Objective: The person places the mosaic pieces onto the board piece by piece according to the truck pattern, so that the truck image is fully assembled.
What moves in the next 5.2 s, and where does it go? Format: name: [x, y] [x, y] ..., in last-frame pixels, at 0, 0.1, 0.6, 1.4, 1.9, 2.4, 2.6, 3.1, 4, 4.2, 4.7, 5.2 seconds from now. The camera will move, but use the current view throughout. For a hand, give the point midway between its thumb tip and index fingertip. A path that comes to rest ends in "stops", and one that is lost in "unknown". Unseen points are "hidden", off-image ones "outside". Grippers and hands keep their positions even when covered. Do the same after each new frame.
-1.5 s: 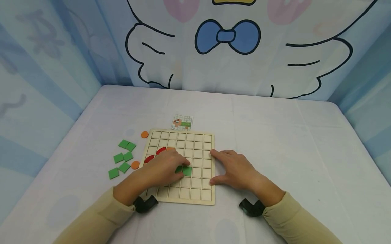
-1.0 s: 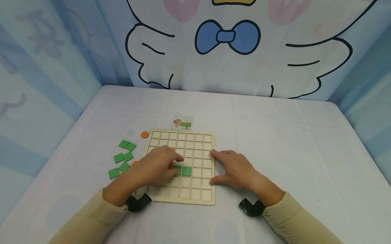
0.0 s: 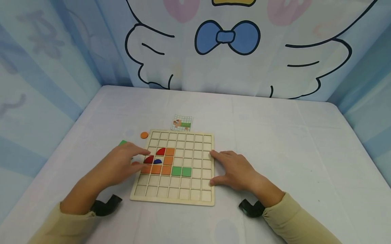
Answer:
green square tile: [124, 167] [124, 167] [124, 167] [124, 167] [125, 167] [124, 166] [126, 165] [138, 164] [166, 167] [170, 167] [182, 169] [190, 171]
left hand: [151, 161] [148, 160] [131, 166] [127, 169] [127, 168] [127, 167] [128, 167] [141, 165] [168, 167] [173, 167] [185, 168] [194, 170]

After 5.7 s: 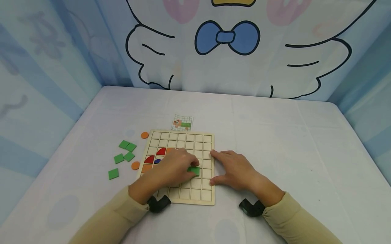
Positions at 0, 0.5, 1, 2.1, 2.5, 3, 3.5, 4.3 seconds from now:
left hand: [199, 171] [200, 171] [200, 172] [182, 160] [158, 156] [130, 161] [119, 166] [118, 174]

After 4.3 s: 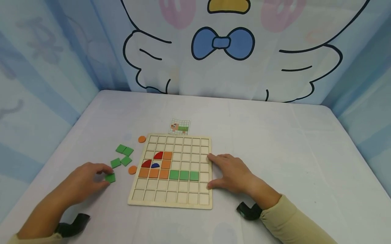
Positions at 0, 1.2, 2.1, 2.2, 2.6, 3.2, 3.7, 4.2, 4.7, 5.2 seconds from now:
green square tile: [111, 178] [131, 174] [179, 172] [182, 172] [192, 173] [200, 175] [204, 176] stops
left hand: [114, 179] [133, 177] [179, 171] [182, 171] [192, 173] [200, 174] [203, 174] [205, 175] [205, 175] [203, 173]

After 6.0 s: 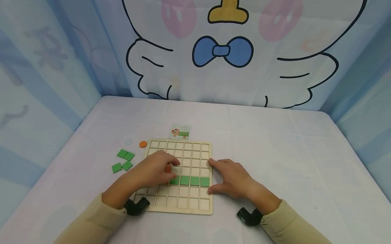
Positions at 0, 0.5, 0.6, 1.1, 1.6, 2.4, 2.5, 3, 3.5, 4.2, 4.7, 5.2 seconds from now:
green square tile: [127, 165] [127, 165] [127, 165] [127, 165] [127, 165] [129, 168] [129, 167] [130, 167] [130, 167] [135, 163] [158, 160] [177, 163]
left hand: [180, 170] [162, 164] [157, 164] [136, 165] [130, 166] [131, 168] [132, 168] [132, 169] [132, 169] [137, 165] [160, 160] [178, 162]

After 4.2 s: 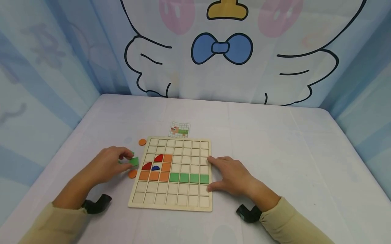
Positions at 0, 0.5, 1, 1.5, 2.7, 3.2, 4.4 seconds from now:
green square tile: [134, 161] [158, 157] [176, 160] [189, 168] [203, 169] stops
left hand: [137, 163] [159, 157] [178, 160] [192, 167] [205, 168] stops

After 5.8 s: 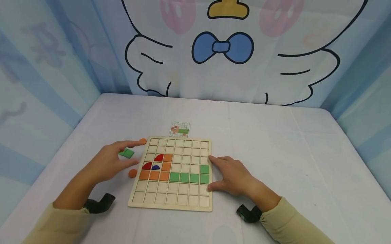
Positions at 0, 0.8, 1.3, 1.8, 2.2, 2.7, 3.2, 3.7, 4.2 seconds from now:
green square tile: [116, 165] [116, 165] [116, 165] [116, 165] [117, 164] [118, 163] [124, 162] [138, 162] [157, 162]
left hand: [143, 152] [124, 163] [120, 165] [117, 165] [118, 165] [119, 164] [126, 163] [140, 163] [158, 162]

